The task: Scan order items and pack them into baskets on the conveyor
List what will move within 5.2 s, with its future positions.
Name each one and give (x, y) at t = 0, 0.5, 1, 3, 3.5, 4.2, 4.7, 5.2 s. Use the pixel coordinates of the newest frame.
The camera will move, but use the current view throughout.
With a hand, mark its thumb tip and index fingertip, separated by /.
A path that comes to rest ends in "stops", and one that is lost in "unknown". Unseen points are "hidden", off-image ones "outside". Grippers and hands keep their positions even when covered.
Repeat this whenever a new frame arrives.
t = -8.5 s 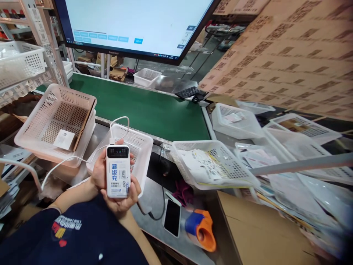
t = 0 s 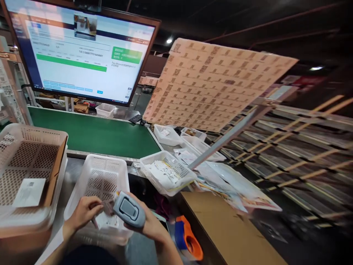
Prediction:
grey barcode scanner: (129, 210) (132, 213) (143, 210) (160, 164) (162, 173) (136, 200) (134, 201) (111, 200)
small clear bag with label: (105, 213) (106, 210) (102, 213) (102, 205) (102, 205) (102, 205) (102, 205) hidden
small white box: (30, 192) (30, 192) (30, 192) (30, 192) (52, 187) (91, 178) (92, 177) (93, 183)
left hand: (102, 206)/(101, 211) (101, 204)/(99, 210) (101, 198)/(101, 206) unknown
right hand: (123, 225)/(118, 197) (127, 229)/(122, 200) (134, 221)/(137, 203) (150, 162)/(153, 165) (155, 171)/(156, 173) (141, 205)/(131, 195) (140, 210)/(133, 203) (120, 210)/(112, 189)

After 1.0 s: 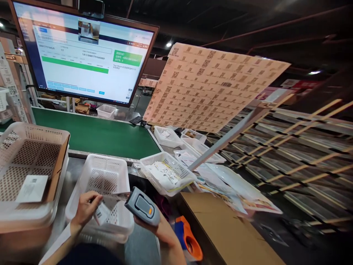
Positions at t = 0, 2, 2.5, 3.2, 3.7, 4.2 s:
grey barcode scanner: (143, 207) (160, 163) (161, 173) (136, 195) (134, 197) (112, 197)
small clear bag with label: (103, 211) (103, 203) (103, 203) (103, 203) (103, 203) hidden
small white box: (33, 188) (33, 188) (55, 183) (93, 174) (93, 175) (94, 181)
right hand: (134, 217)/(137, 201) (150, 161)/(153, 164) (155, 170)/(156, 173) (141, 201)/(131, 190) (140, 205)/(133, 198) (121, 207)/(113, 186)

